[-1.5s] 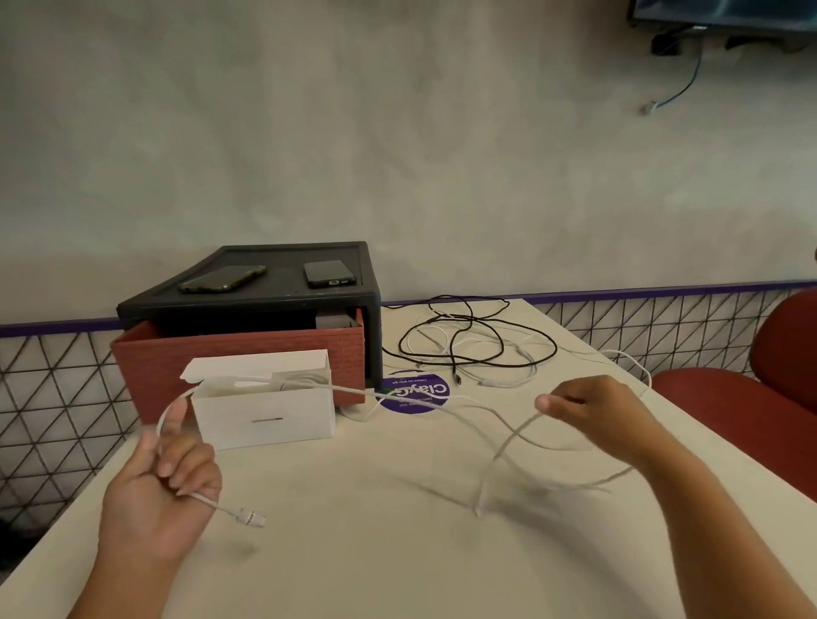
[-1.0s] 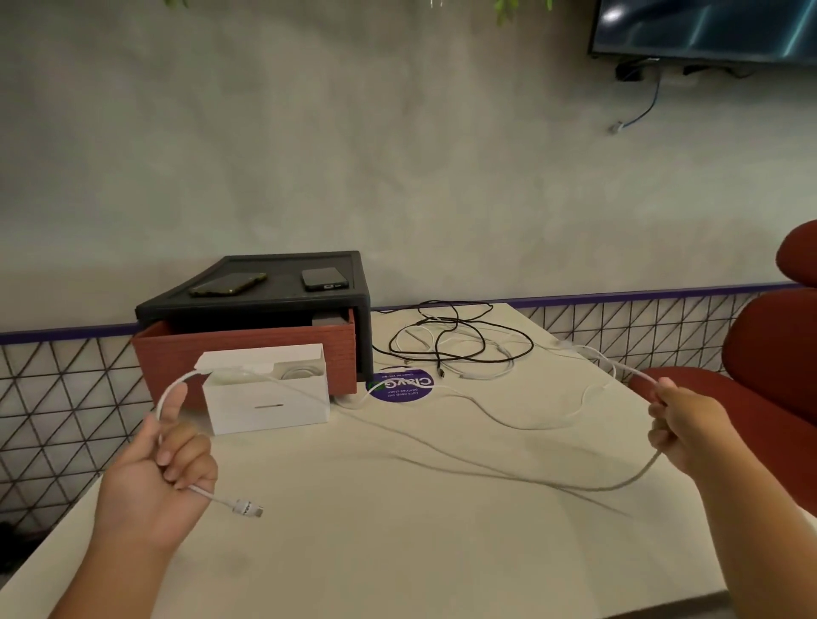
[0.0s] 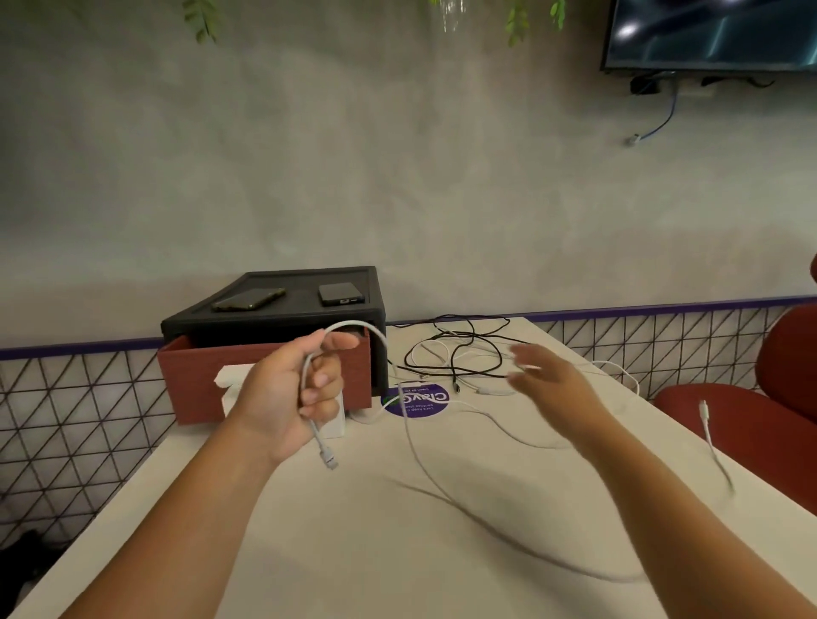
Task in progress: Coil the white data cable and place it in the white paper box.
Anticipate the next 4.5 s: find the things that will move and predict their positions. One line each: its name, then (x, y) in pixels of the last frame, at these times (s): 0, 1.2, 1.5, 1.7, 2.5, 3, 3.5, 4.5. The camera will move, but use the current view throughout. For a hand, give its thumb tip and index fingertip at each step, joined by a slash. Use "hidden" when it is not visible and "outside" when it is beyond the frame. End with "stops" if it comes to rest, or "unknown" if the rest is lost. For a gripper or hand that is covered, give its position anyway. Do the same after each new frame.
white data cable: (440, 491) (343, 317) (347, 340) (377, 348) (406, 333) (411, 313) (401, 305) (346, 318)
left hand: (324, 334)/(354, 345) (303, 270)/(319, 276) (358, 289)/(358, 305) (370, 313)/(376, 339) (375, 291)/(399, 316) (375, 310)/(382, 312) (384, 303)/(393, 302) (313, 289)/(336, 268)
right hand: (505, 376)/(502, 347) (364, 360)/(369, 372) (353, 383)/(345, 382) (406, 334)/(392, 337) (404, 293)/(413, 320) (426, 281)/(428, 311) (417, 281)/(416, 308) (387, 353)/(378, 361)

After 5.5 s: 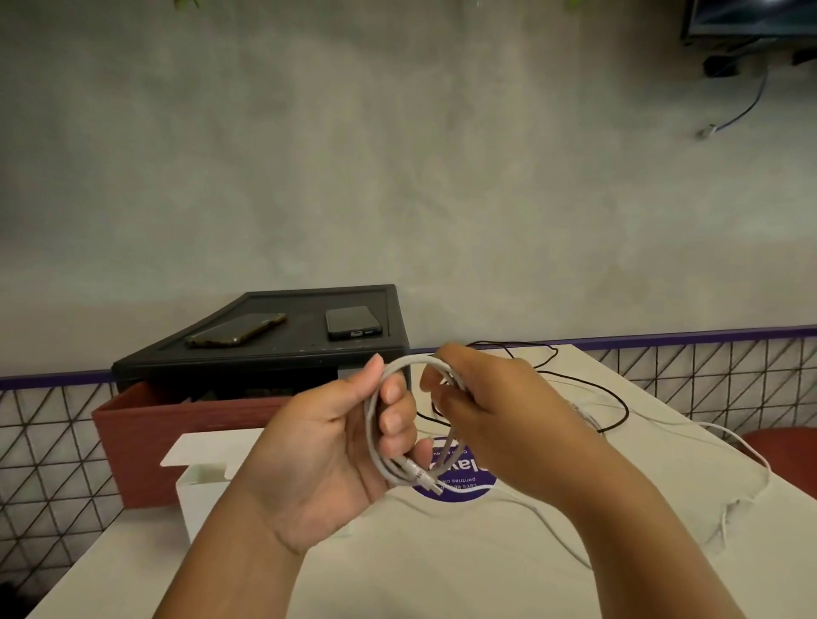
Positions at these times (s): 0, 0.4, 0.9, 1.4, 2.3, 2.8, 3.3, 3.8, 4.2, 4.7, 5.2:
white data cable: (415, 421) (375, 384) (286, 346) (269, 344) (392, 386) (382, 412) (352, 374) (315, 356) (351, 382) (403, 415) (428, 448)
left hand: (396, 364)/(393, 403) (340, 332)/(410, 326) (263, 334)/(330, 310) (207, 336)/(257, 284) (417, 396)/(447, 391) (391, 384)/(401, 416) (308, 318)/(330, 363) (274, 333)/(317, 301) (351, 342)/(359, 301) (399, 366)/(426, 429) (413, 379)/(438, 440)
right hand: (432, 369)/(425, 390) (459, 344)/(498, 379) (456, 408)/(463, 432) (425, 399)/(431, 428) (402, 403)/(425, 407) (444, 327)/(456, 342) (429, 357)/(404, 349) (406, 411)/(369, 396) (418, 462)/(409, 488) (407, 442)/(395, 446) (422, 358)/(447, 384)

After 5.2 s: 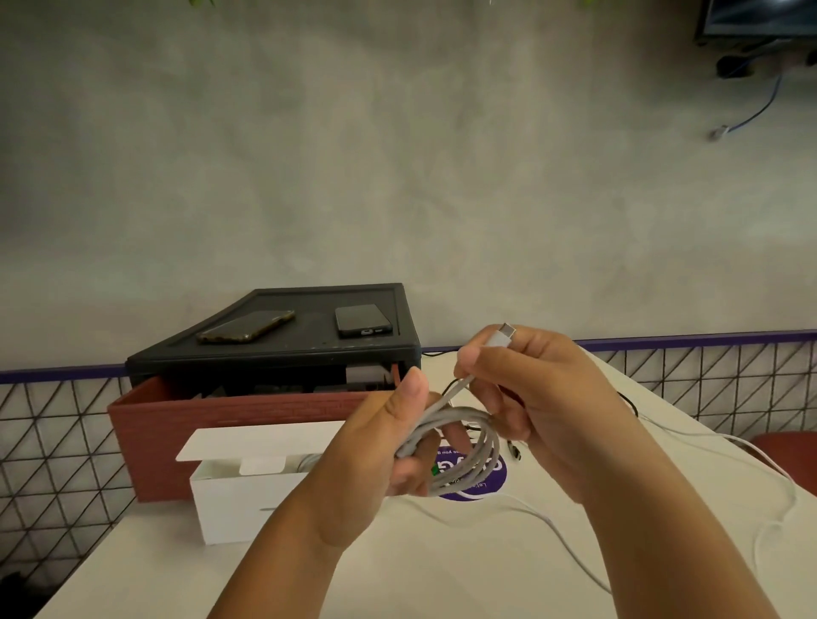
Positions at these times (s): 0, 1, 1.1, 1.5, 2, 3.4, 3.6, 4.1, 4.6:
white data cable: (449, 447) (415, 413) (417, 414) (414, 407) (449, 381) (419, 404) (417, 404) (394, 389) (424, 424)
left hand: (441, 378)/(456, 438) (372, 328)/(400, 379) (371, 336)/(403, 367) (372, 333)/(399, 376) (395, 340)/(430, 362) (406, 345)/(408, 382) (394, 345)/(380, 385) (350, 346)/(368, 371) (389, 405)/(410, 399)
right hand: (443, 357)/(469, 383) (416, 391)/(404, 357) (420, 389)/(409, 345) (402, 370)/(398, 346) (472, 315)/(469, 318) (453, 338)/(461, 343) (445, 347)/(446, 344) (406, 364)/(393, 346) (431, 357)/(417, 388)

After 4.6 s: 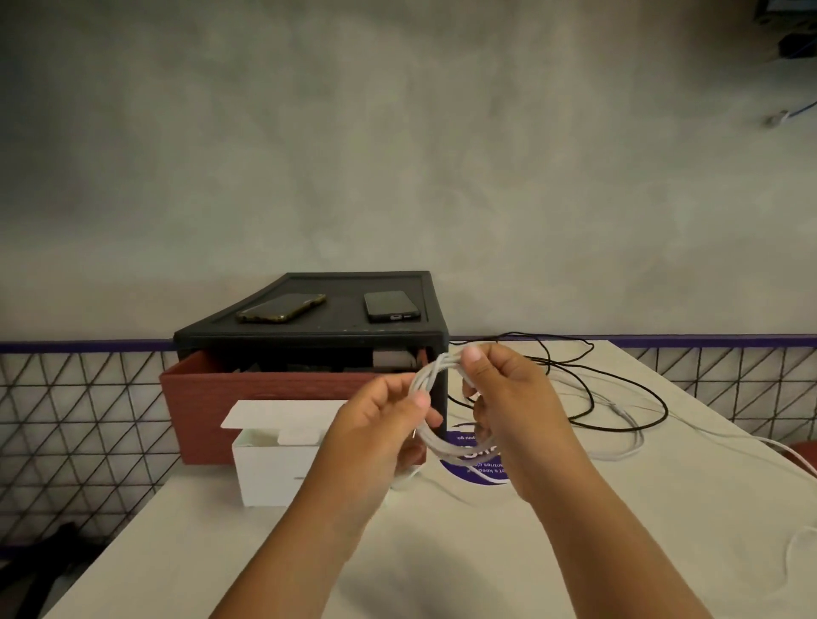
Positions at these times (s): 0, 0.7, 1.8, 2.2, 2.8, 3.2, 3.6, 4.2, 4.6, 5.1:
white data cable: (453, 406) (406, 508) (456, 467) (433, 455) hidden hidden hidden hidden hidden hidden
white paper box: (296, 457) (303, 460) (330, 486) (404, 541) (419, 564) (420, 558) (408, 556) (395, 539) (391, 532) (417, 544)
left hand: (421, 386)/(441, 382) (251, 443)/(235, 425) (289, 462)/(280, 407) (374, 509)/(356, 429) (380, 552)/(376, 440) (378, 544)/(372, 446) (380, 543)/(361, 440) (357, 531)/(346, 443) (345, 519)/(340, 440) (358, 526)/(354, 458)
right hand: (462, 342)/(448, 371) (385, 443)/(374, 439) (414, 416)/(424, 422) (388, 428)/(403, 425) (345, 493)/(342, 521) (339, 518)/(357, 542) (353, 516)/(340, 521) (373, 492)/(358, 493) (417, 447)/(399, 440) (481, 507)/(479, 476)

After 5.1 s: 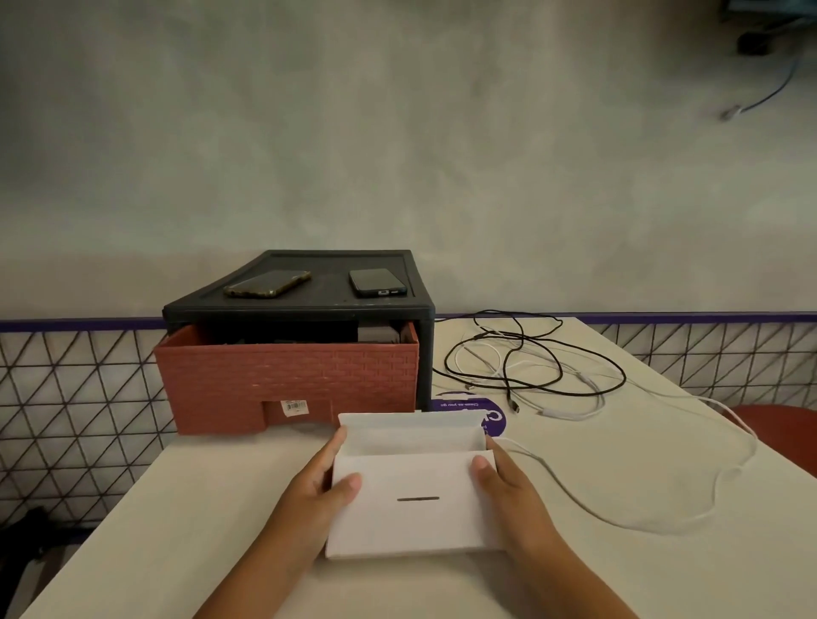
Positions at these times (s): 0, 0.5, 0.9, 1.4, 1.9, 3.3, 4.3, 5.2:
white paper box: (415, 488) (430, 529) (473, 572) (481, 584) (480, 581) (504, 607) (521, 580) (498, 502)
left hand: (357, 479)/(351, 421) (361, 509)/(350, 464) (392, 552)/(379, 506) (407, 579)/(391, 492) (432, 552)/(410, 504) (439, 608)/(461, 579) (558, 572)/(480, 496) (501, 511)/(474, 459)
right hand: (468, 457)/(464, 435) (506, 503)/(502, 466) (559, 544)/(554, 485) (552, 563)/(560, 504) (502, 556)/(562, 548) outside/(594, 568) outside/(538, 615) (512, 601)/(509, 482)

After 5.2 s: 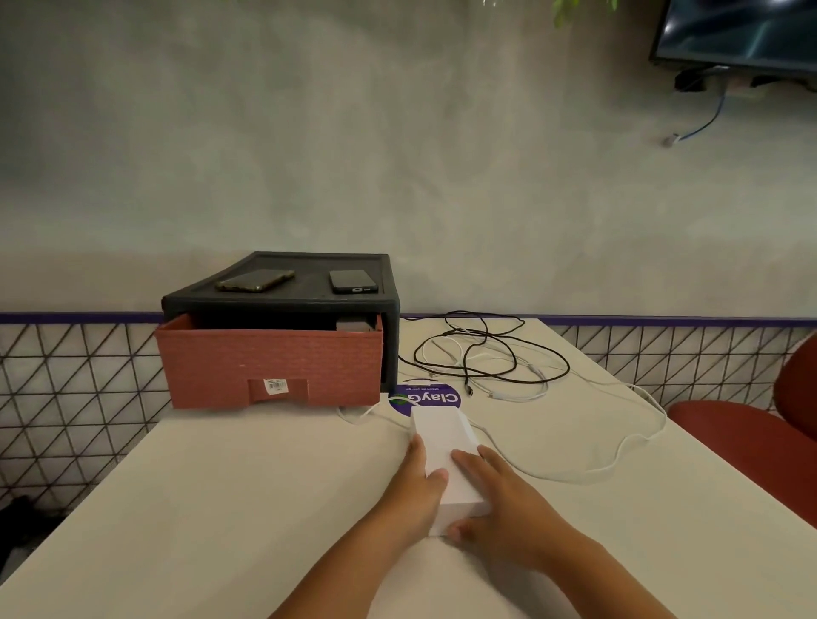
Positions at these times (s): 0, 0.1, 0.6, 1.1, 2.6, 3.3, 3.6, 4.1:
white paper box: (448, 467) (448, 471) (459, 467) (459, 467) (466, 484) (480, 567) (484, 568) (500, 595)
red plastic drawer: (272, 366) (272, 366) (272, 366) (274, 372) (205, 466) stops
left hand: (442, 464)/(426, 427) (434, 462)/(423, 425) (277, 355)/(281, 374) (265, 350)/(275, 363) (337, 525)/(320, 538) outside/(464, 559) (426, 586)/(413, 549) (450, 576)/(412, 518)
right hand: (444, 529)/(451, 443) (434, 528)/(447, 443) (388, 334)/(396, 308) (394, 308)/(391, 298) (420, 428)/(411, 407) (463, 475)/(452, 452) (528, 488)/(519, 472) (572, 560)/(568, 544)

